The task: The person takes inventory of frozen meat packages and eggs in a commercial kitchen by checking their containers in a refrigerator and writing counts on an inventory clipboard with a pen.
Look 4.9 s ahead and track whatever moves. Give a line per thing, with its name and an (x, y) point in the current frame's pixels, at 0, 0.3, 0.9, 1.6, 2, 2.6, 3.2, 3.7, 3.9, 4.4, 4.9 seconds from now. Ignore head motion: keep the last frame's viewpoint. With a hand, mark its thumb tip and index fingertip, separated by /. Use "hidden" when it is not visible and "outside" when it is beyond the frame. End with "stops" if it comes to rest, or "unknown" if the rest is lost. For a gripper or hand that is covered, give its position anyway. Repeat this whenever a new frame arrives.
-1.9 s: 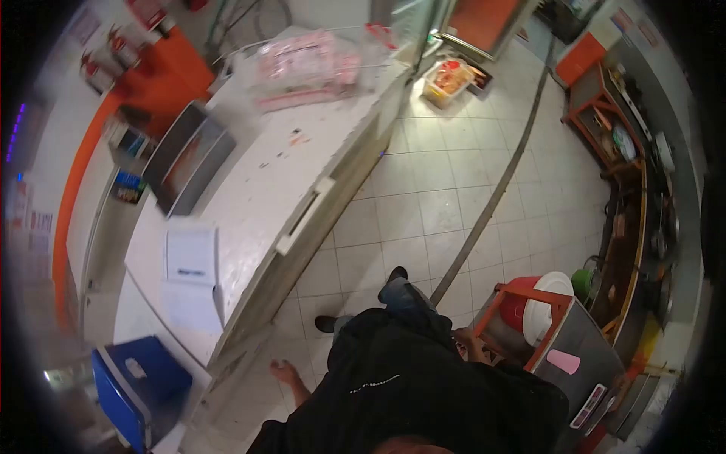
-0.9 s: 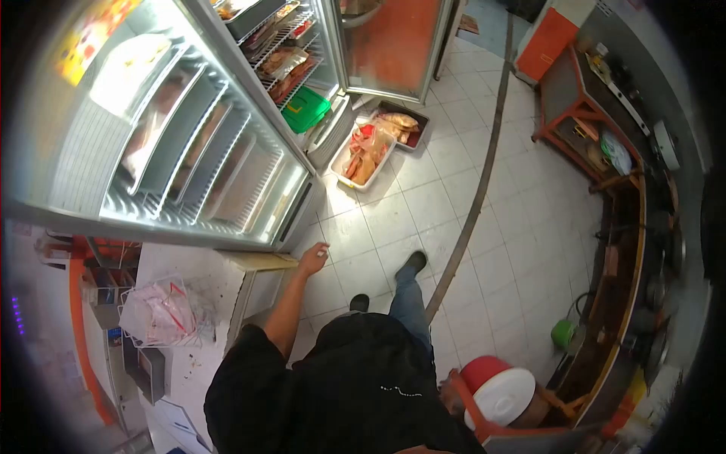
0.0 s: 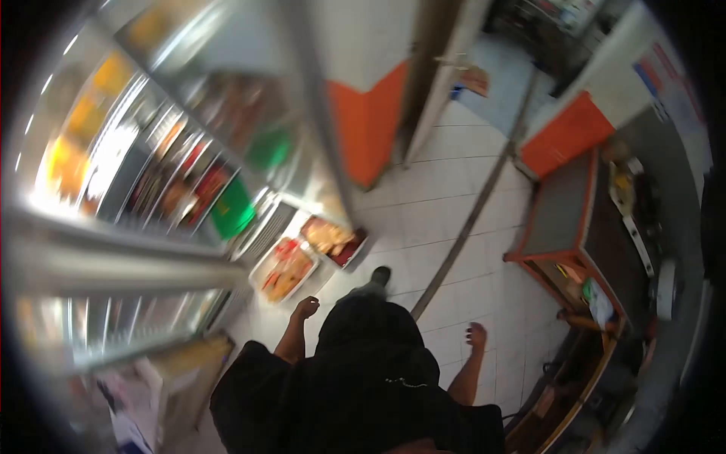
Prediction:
left hand: (318, 306)/(319, 303) (422, 187)/(422, 186) (466, 138)/(463, 140) (482, 49)/(481, 51) (487, 37)/(486, 41) outside outside outside outside outside outside
right hand: (472, 324)/(471, 324) (464, 318)/(462, 318) (568, 142)/(565, 145) (539, 102)/(538, 105) (530, 28)/(530, 29) (498, 17)/(499, 19) outside outside outside outside outside

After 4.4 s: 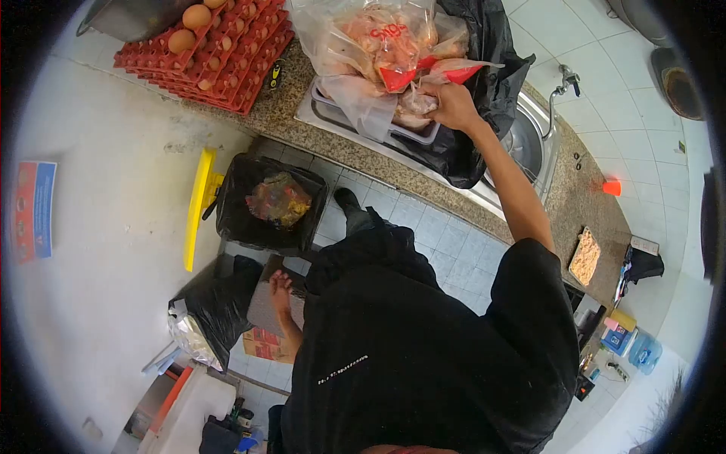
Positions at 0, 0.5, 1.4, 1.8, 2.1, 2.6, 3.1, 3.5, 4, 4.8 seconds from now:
left hand: (280, 278)/(282, 273) (297, 303)/(297, 299) (300, 303)/(300, 299) (296, 297)/(298, 293) (300, 290)/(300, 287) (311, 300)/(312, 298) (341, 301)/(343, 300) (336, 287)/(338, 286) (336, 289)/(339, 288) (334, 296)/(337, 295)
right hand: (430, 113)/(422, 92) (455, 90)/(455, 66) (457, 100)/(457, 83) (448, 99)/(452, 83) (442, 108)/(442, 96) unknown

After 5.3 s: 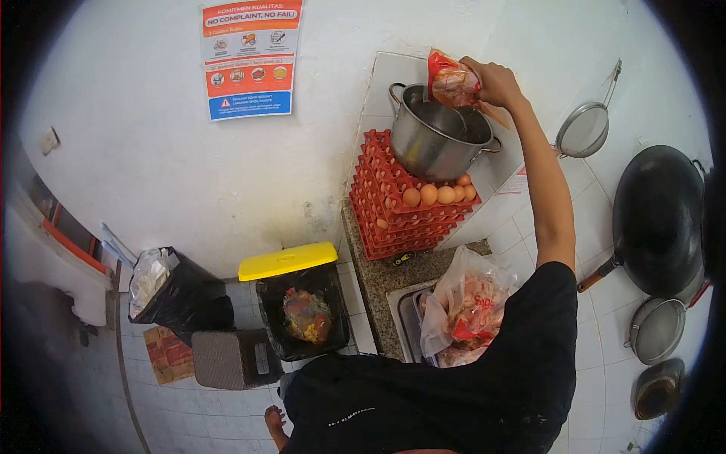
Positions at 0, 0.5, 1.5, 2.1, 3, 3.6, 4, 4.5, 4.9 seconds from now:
red-edged meat package with sauce pouch: (454, 83) (451, 84) (481, 64) (478, 82) (116, 267) (108, 294) (95, 280) (81, 272) (78, 219)
left hand: (279, 408)/(280, 409) (273, 410)/(274, 408) (265, 424)/(263, 421) (260, 429)/(266, 431) outside (140, 453)/(141, 453) (105, 404)/(110, 408) (60, 242)/(62, 243) (70, 233)/(71, 237)
right hand: (481, 88)/(463, 63) (471, 99)/(467, 70) (477, 76)/(508, 65) (478, 68)/(482, 68) (101, 269)/(106, 228) (109, 292)/(113, 287) (95, 275)/(101, 267) (84, 265)/(91, 264) (87, 207)/(94, 208)

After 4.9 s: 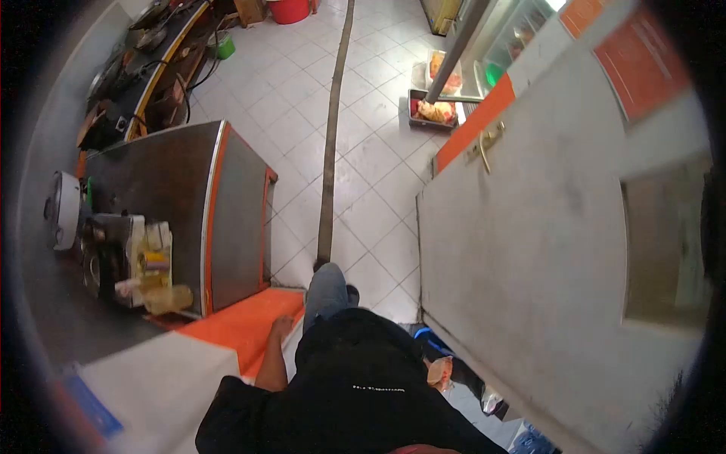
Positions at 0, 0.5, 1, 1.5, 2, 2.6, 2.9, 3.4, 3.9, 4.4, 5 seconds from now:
red-edged meat package with sauce pouch: (440, 372) (419, 132) (427, 28) (451, 33) (441, 52) (437, 61) (443, 58) (449, 52) stops
clear package of pale pink meat: hidden hidden hidden (443, 70) (443, 70) (443, 70) (443, 70) (443, 70) (441, 68) (440, 71) (448, 54)
left hand: (294, 322)/(292, 324) (261, 132)/(259, 134) (322, 25)/(322, 26) (394, 2)/(394, 3) (439, 52)/(445, 54) (455, 61)/(454, 62) (449, 60)/(450, 61) (443, 54)/(445, 52) (442, 53)/(442, 54) (438, 49)/(438, 52) (402, 15)/(407, 17)
right hand: (454, 344)/(461, 338) (420, 129)/(426, 128) (428, 31)/(430, 31) (452, 38)/(450, 37) (439, 55)/(435, 55) (438, 68)/(434, 67) (436, 62)/(434, 62) (442, 72)/(448, 74) (438, 68)/(439, 68) (439, 73)/(440, 73) (445, 54)/(449, 57)

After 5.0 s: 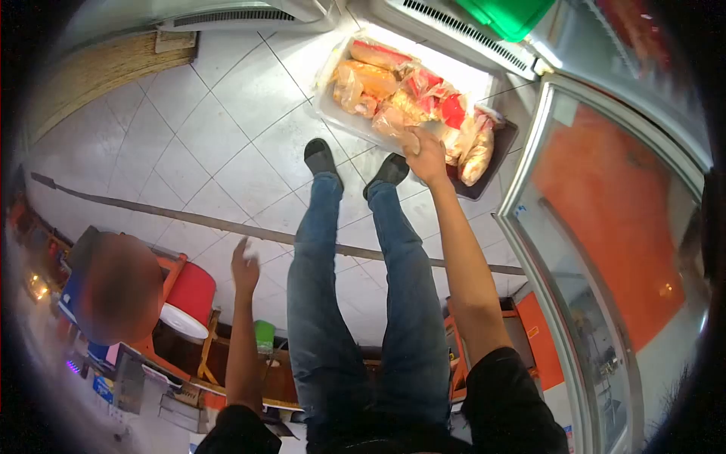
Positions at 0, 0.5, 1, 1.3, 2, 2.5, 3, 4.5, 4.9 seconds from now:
left hand: (254, 256)/(247, 237) (291, 378)/(293, 370) (136, 340)/(131, 332) (125, 318)/(126, 311) (59, 259)/(61, 255) (28, 239)/(29, 236) (21, 221)/(22, 218) unknown
right hand: (408, 148)/(412, 131) (465, 338)/(475, 330) (193, 277)/(205, 271) (39, 210)/(41, 198) unknown

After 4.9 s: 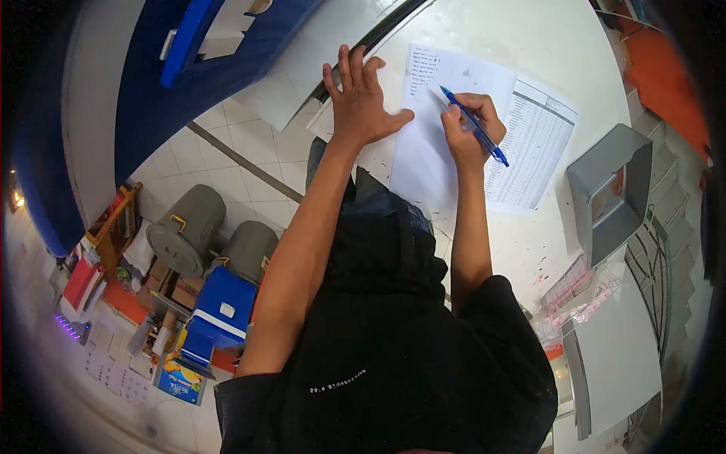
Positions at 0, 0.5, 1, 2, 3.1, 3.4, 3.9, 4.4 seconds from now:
blue ballpoint pen: (474, 126) (467, 111) (464, 108) (531, 149) (504, 169) stops
right hand: (453, 106)/(459, 100) (446, 92)/(450, 90) (445, 89)/(449, 87) (509, 142)/(512, 151) (380, 317)/(377, 316) (376, 308)/(372, 309) (406, 332)/(404, 329) (418, 333)/(414, 330)

